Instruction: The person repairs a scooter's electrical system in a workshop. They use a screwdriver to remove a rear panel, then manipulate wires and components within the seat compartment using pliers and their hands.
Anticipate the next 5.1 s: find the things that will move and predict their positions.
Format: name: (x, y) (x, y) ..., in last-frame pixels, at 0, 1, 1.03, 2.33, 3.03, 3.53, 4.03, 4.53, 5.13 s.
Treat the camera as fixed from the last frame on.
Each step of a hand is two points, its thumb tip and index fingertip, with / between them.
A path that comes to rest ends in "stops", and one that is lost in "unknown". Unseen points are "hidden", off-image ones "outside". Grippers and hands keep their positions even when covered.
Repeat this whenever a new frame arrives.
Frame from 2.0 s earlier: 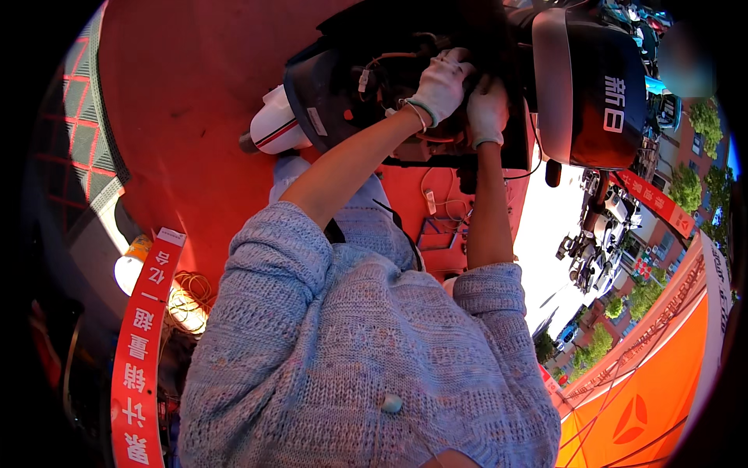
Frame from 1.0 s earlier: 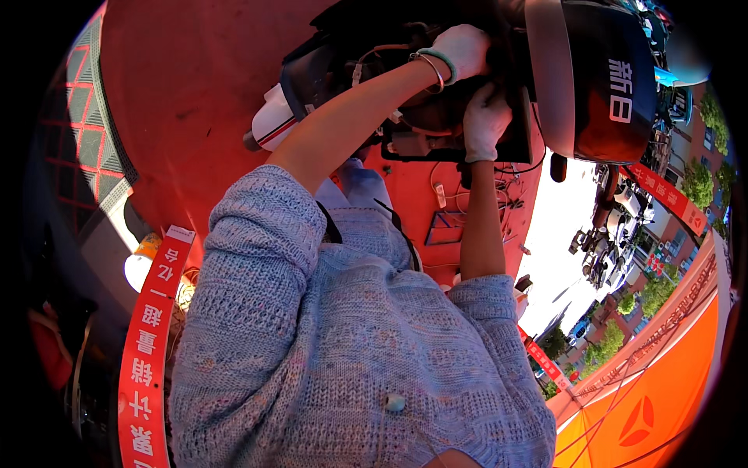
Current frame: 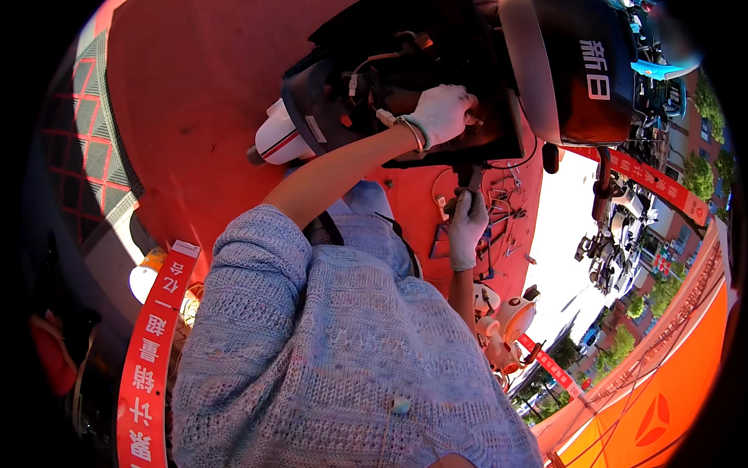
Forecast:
flat metal blade tool: (475, 180) (544, 185) (547, 184) (564, 188) (547, 166) (545, 155) (540, 161) (525, 159) (521, 163)
black brake lever and switch assembly with cable: (451, 207) (486, 208) (488, 204) (493, 203) (481, 185) (482, 182) (485, 189) (481, 179) (475, 182)
left hand: (468, 119)/(467, 111) (446, 126)/(445, 116) (448, 118)/(447, 108) (468, 100)/(468, 89) (481, 73)/(490, 59) (467, 70)/(467, 67) (459, 88)/(457, 68) (450, 67)/(447, 58) (395, 103)/(391, 79)
right hand: (466, 191)/(457, 194) (537, 181)/(530, 175) (541, 181)/(534, 175) (553, 183)/(544, 177) (513, 187)/(519, 159) (513, 170)/(518, 151) (516, 168)/(518, 153) (512, 162)/(509, 149) (504, 168)/(501, 156)

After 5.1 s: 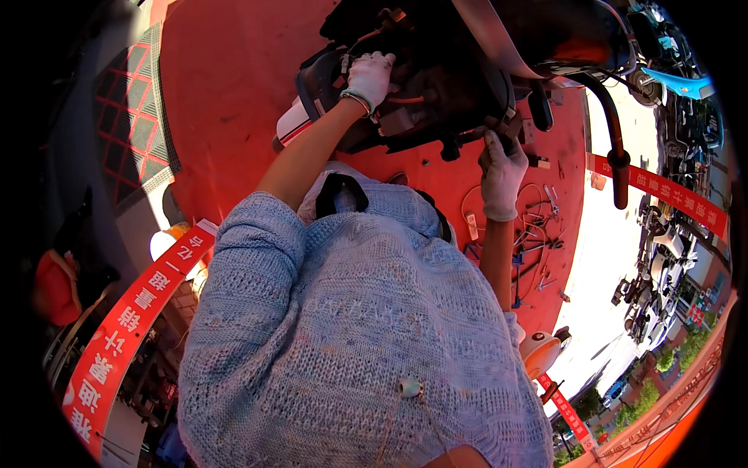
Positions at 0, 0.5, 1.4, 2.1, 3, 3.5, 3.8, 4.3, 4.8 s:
flat metal blade tool: (513, 128) (513, 128) (511, 131) (516, 152) (430, 74) (445, 86) (445, 87) (438, 86) (435, 83)
left hand: (393, 87)/(389, 64) (387, 88)/(380, 69) (374, 71)/(372, 62) (395, 92)/(395, 69) (394, 88)/(385, 70) (396, 80)/(390, 69) (401, 78)/(388, 65) (396, 72)/(396, 74) (386, 81)/(385, 75)
right hand: (492, 134)/(488, 122) (493, 134)/(489, 121) (491, 136)/(488, 126) (505, 146)/(499, 143) (422, 73)/(426, 70) (428, 86)/(425, 89) (427, 87)/(424, 90) (423, 87)/(420, 90) (421, 82)/(417, 89)

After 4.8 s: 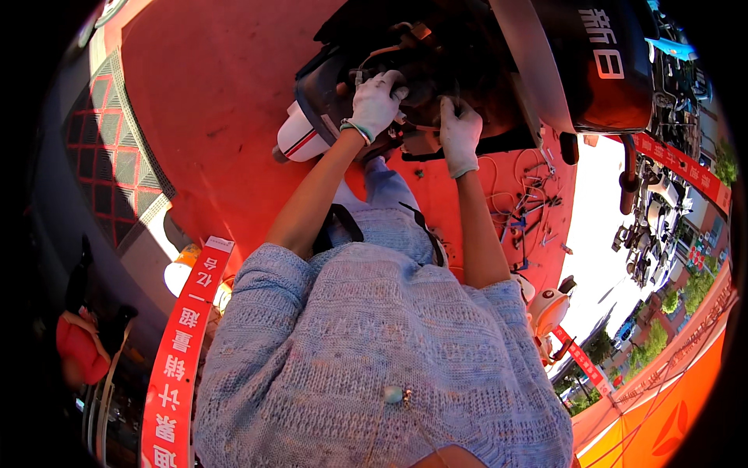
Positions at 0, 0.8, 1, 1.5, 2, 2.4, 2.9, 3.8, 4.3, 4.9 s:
flat metal blade tool: (457, 97) (454, 97) (470, 114) (504, 154) (528, 188) (521, 120) (536, 121) (575, 127) (559, 171) (560, 167)
black brake lever and switch assembly with cable: hidden hidden hidden hidden hidden hidden hidden (538, 186) (488, 192) (479, 179)
left hand: (400, 92)/(397, 84) (414, 91)/(406, 86) (414, 105)/(413, 94) (407, 74)/(406, 68) (398, 74)/(396, 68) (328, 94)/(322, 86) (307, 192)/(306, 186) (403, 184)/(401, 174) (420, 119)/(421, 107) (433, 98)/(430, 90)
right hand: (444, 98)/(437, 103) (438, 92)/(433, 102) (429, 85)/(430, 101) (430, 92)/(438, 101) (519, 178)/(515, 170) (508, 116)/(506, 107) (488, 56)/(481, 45) (557, 132)/(547, 127) (539, 161)/(531, 141) (527, 161)/(528, 138)

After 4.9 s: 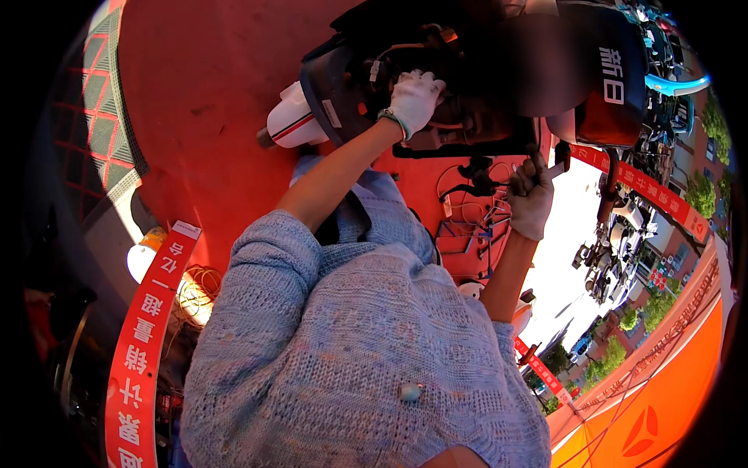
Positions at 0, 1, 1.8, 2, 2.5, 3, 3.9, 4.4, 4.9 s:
flat metal blade tool: (554, 172) (555, 160) (533, 161) (486, 126) hidden hidden hidden hidden hidden
black brake lever and switch assembly with cable: (478, 177) (489, 172) (472, 152) hidden hidden hidden hidden hidden hidden
wire bundle with white plastic connectors: (404, 104) (404, 104) (404, 104) (404, 104) (417, 97) (420, 94) (428, 91) (424, 97) (429, 98)
left hand: (439, 98)/(437, 91) (488, 79)/(484, 72) (460, 80)/(459, 69) (456, 77)/(458, 68) (427, 113)/(430, 102) (429, 124)/(438, 101) (432, 103)/(436, 91) (428, 104)/(427, 93) (430, 104)/(422, 95)
right hand: (525, 164)/(526, 144) (534, 152)/(523, 143) (526, 156)/(526, 142) (473, 124)/(473, 111) (465, 72)/(467, 80) (467, 80)/(468, 88) (470, 74)/(468, 85) (466, 78)/(468, 88) (463, 79)/(465, 89)

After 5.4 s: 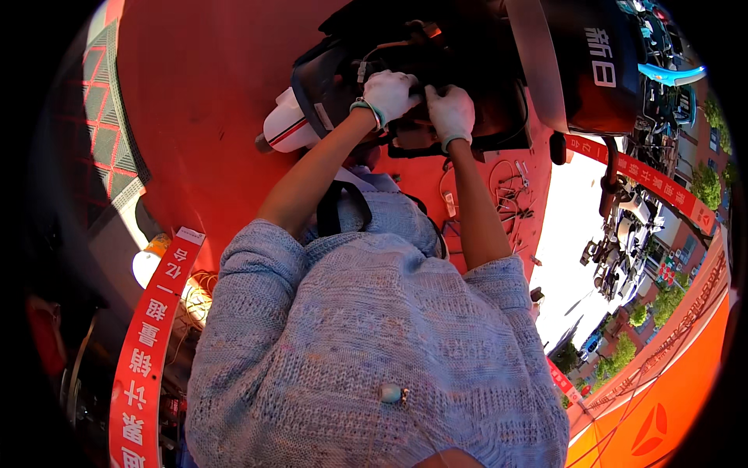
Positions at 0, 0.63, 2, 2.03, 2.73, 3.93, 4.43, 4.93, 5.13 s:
flat metal blade tool: hidden (419, 72) (412, 94) (410, 99) (465, 254) (491, 216) hidden hidden hidden
wire bundle with white plastic connectors: (416, 96) hidden hidden hidden hidden (405, 92) stops
left hand: (417, 97)/(411, 88) (401, 83)/(400, 77) (392, 81)/(392, 79) (391, 83)/(392, 81) (380, 70)/(370, 64) (393, 104)/(398, 82) (394, 95)/(399, 85) (400, 98)/(403, 85) (405, 99)/(405, 84)
right hand: (430, 87)/(436, 98) (411, 90)/(418, 89) (407, 108)/(406, 102) (407, 114)/(405, 109) (465, 247)/(459, 247) (481, 212)/(474, 208) (401, 95)/(410, 82) (409, 85)/(411, 92) (413, 87)/(415, 93)

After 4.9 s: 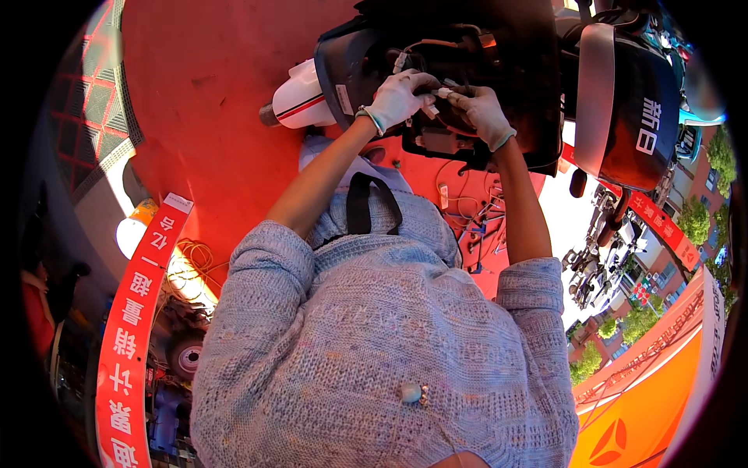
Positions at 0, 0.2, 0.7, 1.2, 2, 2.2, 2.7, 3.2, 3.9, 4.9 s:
left hand: (431, 97)/(435, 83) (435, 99)/(437, 84) (439, 101)/(435, 85) (433, 105)/(443, 89) (436, 108)/(438, 94) (435, 109)/(432, 93) (428, 106)/(429, 97) (425, 105)/(435, 98) (437, 104)/(448, 94) (444, 92)/(447, 92)
right hand: (444, 87)/(443, 94) (447, 89)/(447, 96) (443, 93)/(444, 97) (441, 106)/(446, 101) (444, 104)/(445, 110) (442, 106)/(442, 111) (437, 106)/(443, 116) (437, 102)/(440, 115) (445, 109)/(447, 113) (453, 91)/(453, 100)

